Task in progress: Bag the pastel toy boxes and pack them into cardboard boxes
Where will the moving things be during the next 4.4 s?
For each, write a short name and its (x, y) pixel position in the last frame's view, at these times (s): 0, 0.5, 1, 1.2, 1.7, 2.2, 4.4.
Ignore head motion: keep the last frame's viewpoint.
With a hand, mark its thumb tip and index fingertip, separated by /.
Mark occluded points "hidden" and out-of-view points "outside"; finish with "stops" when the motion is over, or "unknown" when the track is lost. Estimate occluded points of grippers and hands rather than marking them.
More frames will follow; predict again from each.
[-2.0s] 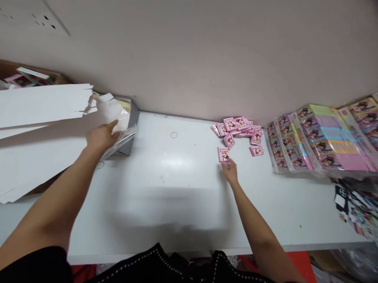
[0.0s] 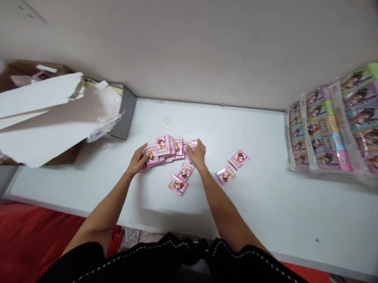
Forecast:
bunch of pink toy boxes: (167, 150) (110, 170) (110, 170) (110, 170) (110, 170) hidden hidden
small pink toy box: (177, 185) (159, 196) (130, 193) (120, 205) outside hidden hidden
small pink toy box: (185, 171) (169, 186) (132, 179) (128, 188) (148, 268) hidden hidden
small pink toy box: (226, 175) (192, 180) (162, 185) (168, 182) (168, 182) (168, 182) hidden
small pink toy box: (239, 160) (192, 161) (152, 163) (153, 162) (153, 162) (153, 162) hidden
left hand: (149, 153)/(146, 145) (173, 219)/(178, 199) (140, 198)/(140, 183) (146, 200)/(146, 184) (216, 278)/(217, 261) outside unknown

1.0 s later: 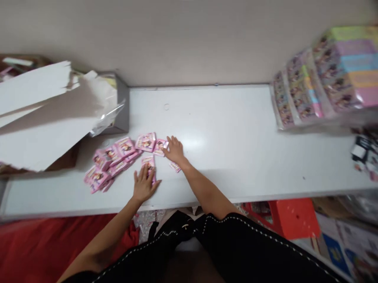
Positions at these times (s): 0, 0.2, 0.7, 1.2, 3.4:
small pink toy box: (150, 176) (148, 182) (191, 228) hidden hidden
small pink toy box: (148, 163) (156, 167) (193, 214) hidden hidden
left hand: (159, 180)/(155, 167) (167, 178)/(164, 164) (241, 218)/(237, 209) outside unknown
right hand: (163, 148)/(168, 138) (205, 168)/(206, 160) outside outside outside

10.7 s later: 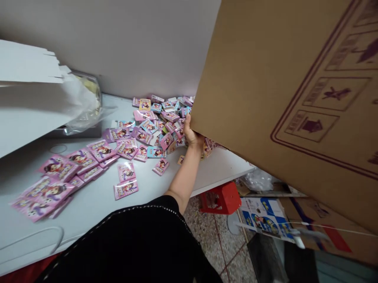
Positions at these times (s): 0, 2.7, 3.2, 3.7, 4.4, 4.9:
open brown cardboard carton: (289, 102) hidden outside outside stops
heap of loose pastel toy boxes: (165, 126) (206, 131) stops
left hand: (187, 114)/(198, 108) (249, 227)/(246, 227) unknown

